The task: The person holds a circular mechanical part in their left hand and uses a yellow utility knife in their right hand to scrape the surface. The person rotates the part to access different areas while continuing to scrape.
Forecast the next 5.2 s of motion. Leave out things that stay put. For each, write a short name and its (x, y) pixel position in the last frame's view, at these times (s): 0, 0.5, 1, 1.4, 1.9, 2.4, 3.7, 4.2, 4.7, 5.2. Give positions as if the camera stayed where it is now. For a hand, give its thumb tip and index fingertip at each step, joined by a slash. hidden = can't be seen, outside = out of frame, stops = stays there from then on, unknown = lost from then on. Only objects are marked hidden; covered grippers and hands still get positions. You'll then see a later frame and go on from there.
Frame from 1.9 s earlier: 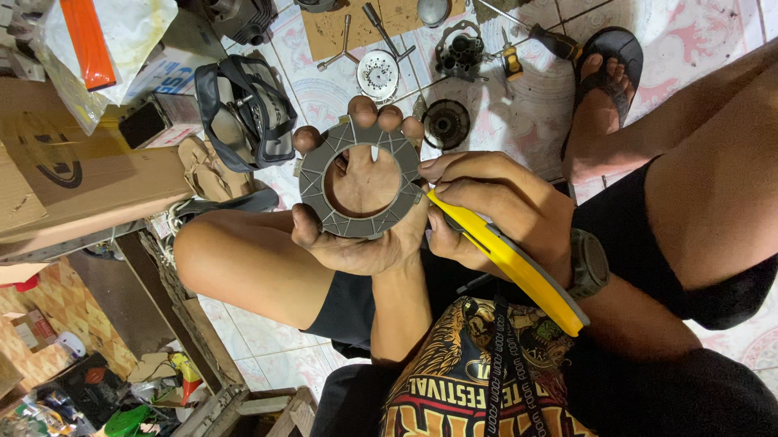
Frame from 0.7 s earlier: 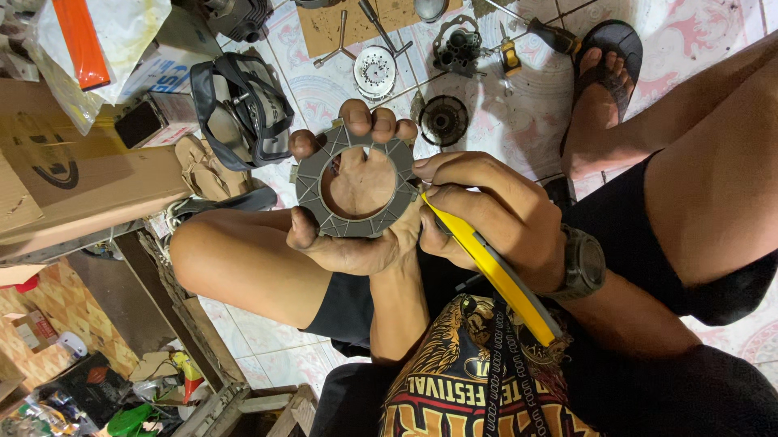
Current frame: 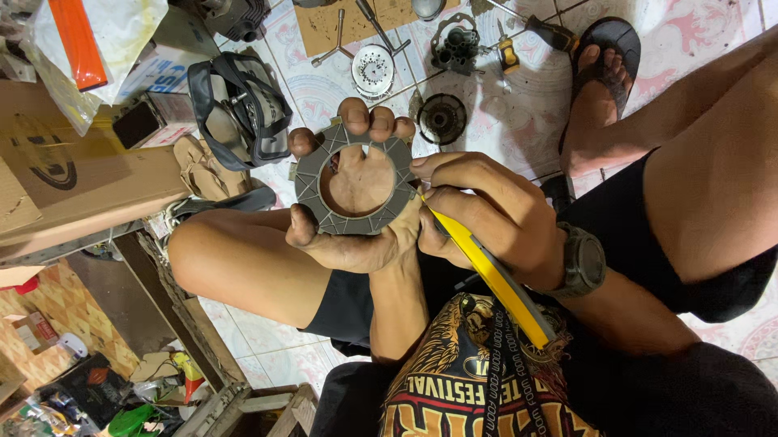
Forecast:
yellow utility knife: (491, 266) (494, 270) (496, 272) (502, 274) (510, 271) (511, 265) (516, 263) (519, 264) stops
right hand: (422, 219)/(429, 202) (423, 220)/(428, 204) (422, 224)/(428, 209) (426, 225)/(432, 212) (429, 233)/(430, 214) (428, 227)/(429, 203) (430, 226)/(434, 201) (434, 228)/(435, 208) stops

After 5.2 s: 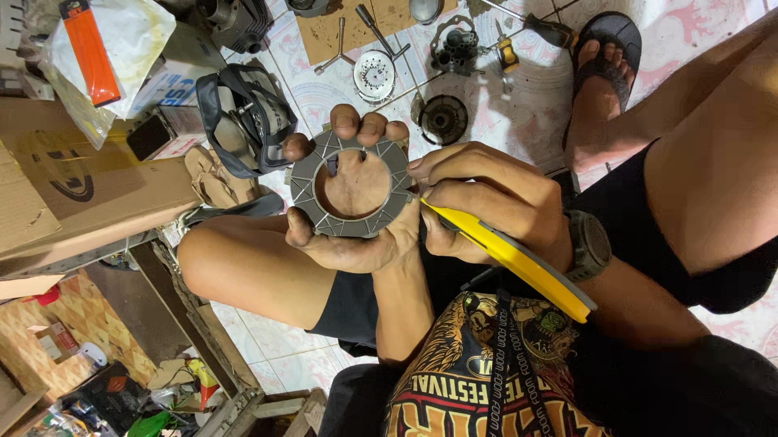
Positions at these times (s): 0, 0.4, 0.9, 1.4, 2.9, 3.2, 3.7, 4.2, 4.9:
gray ring-shaped clutch plate: (351, 181) (351, 182) (352, 182) (352, 181) (341, 167) (345, 163) (345, 159) stops
yellow utility knife: (509, 252) (512, 252) (515, 253) (518, 252) (486, 279) (512, 261) (545, 211) (548, 208) (526, 211)
left hand: (297, 226)/(301, 166) (296, 224)/(302, 163) (294, 228)/(301, 166) (292, 223)/(301, 163) (281, 204)/(298, 122) (281, 197)/(304, 114) (279, 185)/(313, 97) (280, 186)/(322, 98) (284, 182)/(323, 93)
right hand: (424, 227)/(424, 204) (424, 227)/(426, 206) (426, 225)/(428, 205) (430, 231)/(432, 206) (441, 198)/(387, 184) (440, 216)/(434, 198) (461, 171)/(484, 150) (471, 166)/(500, 143) (444, 185)/(461, 168)

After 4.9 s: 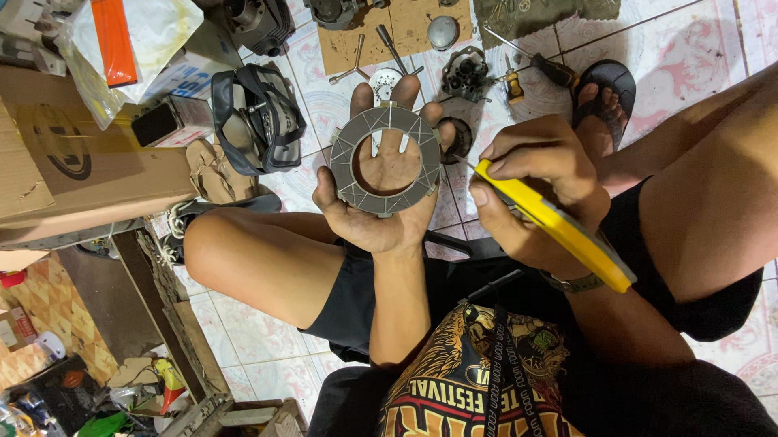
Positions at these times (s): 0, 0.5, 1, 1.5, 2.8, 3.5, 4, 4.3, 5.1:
gray ring-shaped clutch plate: (385, 161) (391, 162) (403, 155) (392, 167) (381, 177) stops
yellow utility knife: (554, 221) (554, 213) (576, 199) (552, 230) (509, 252) (508, 253) (503, 254) (498, 257) (500, 265)
left hand: (322, 176)/(366, 99) (319, 182)/(352, 124) (340, 180)/(376, 91) (313, 190)/(355, 125) (321, 208)/(337, 157) stops
right hand: (478, 192)/(499, 177) (470, 183)/(497, 166) (498, 179)/(512, 152) (470, 197)/(491, 173) (442, 220)/(446, 196) (442, 219)/(446, 198) (438, 221)/(441, 199) (435, 220)/(440, 200) (435, 221)/(441, 208)

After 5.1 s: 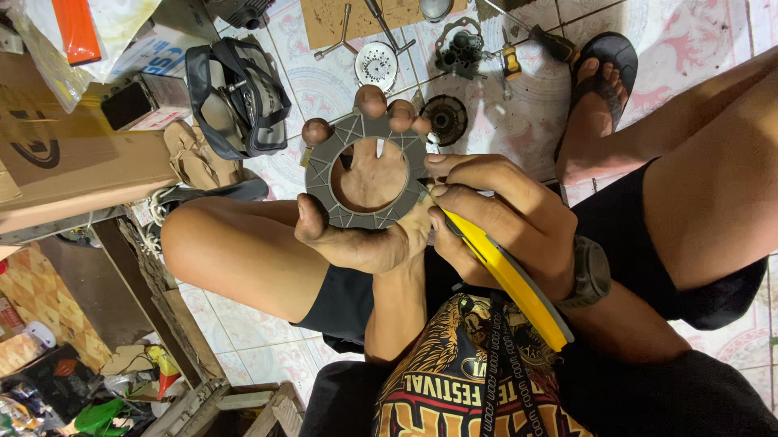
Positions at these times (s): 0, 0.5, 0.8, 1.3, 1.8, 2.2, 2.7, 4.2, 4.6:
yellow utility knife: (503, 267) (506, 260) (507, 256) (505, 252) (509, 258) (509, 253) (522, 262) (516, 257) (516, 259)
right hand: (432, 219)/(438, 204) (431, 217)/(438, 199) (431, 215)/(439, 194) (432, 211)/(438, 187) (436, 219)/(440, 194) stops

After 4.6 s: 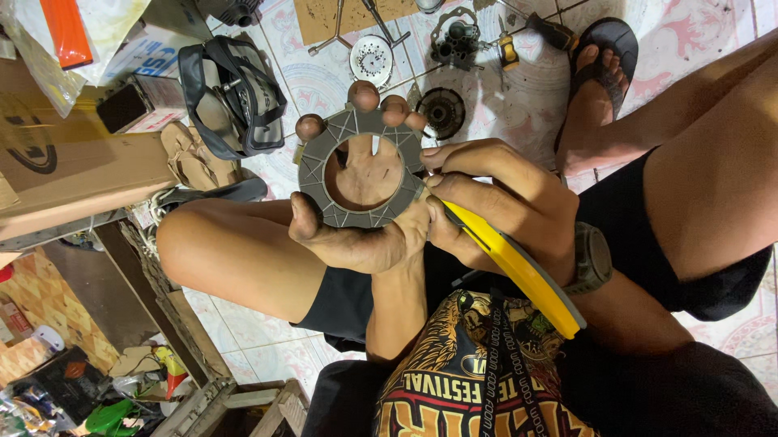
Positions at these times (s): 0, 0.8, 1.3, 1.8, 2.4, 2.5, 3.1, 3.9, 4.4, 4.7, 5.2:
yellow utility knife: (508, 257) (515, 256) (520, 256) (526, 259) (527, 261) (525, 255) (530, 263) (521, 252) (515, 257) (514, 260) (563, 251)
right hand: (430, 214)/(434, 188) (434, 216)/(431, 192) (434, 213)/(432, 191) (433, 217)/(433, 195) (435, 217)/(434, 195) (436, 216)/(435, 187) (435, 219)/(432, 199) (432, 220)/(434, 194) (436, 221)/(435, 195) (435, 222)/(435, 196) (448, 210)/(460, 193)

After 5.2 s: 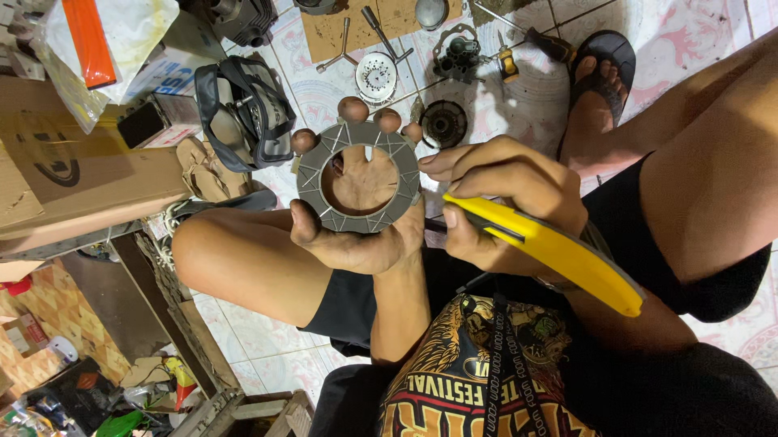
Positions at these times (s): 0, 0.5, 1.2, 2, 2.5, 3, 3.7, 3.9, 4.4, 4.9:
yellow utility knife: (547, 245) (500, 296) (515, 249) (516, 251) (508, 246) (514, 251) (535, 247) (521, 249) (517, 290) (551, 238)
left hand: (294, 215)/(307, 155) (300, 206)/(317, 143) (295, 208)/(309, 145) (301, 214)/(311, 151) (302, 217)/(315, 155) (306, 221)/(318, 157) (300, 211)/(310, 150) (298, 215)/(307, 149) (294, 210)/(302, 142) (282, 204)/(303, 133)
right hand: (440, 210)/(452, 194) (444, 214)/(425, 201) (428, 221)/(441, 193) (430, 218)/(439, 195) (427, 211)/(434, 191) (430, 210)/(439, 195) (440, 218)/(448, 194) (433, 218)/(439, 193) (450, 208)/(436, 203) (463, 194)/(486, 171)

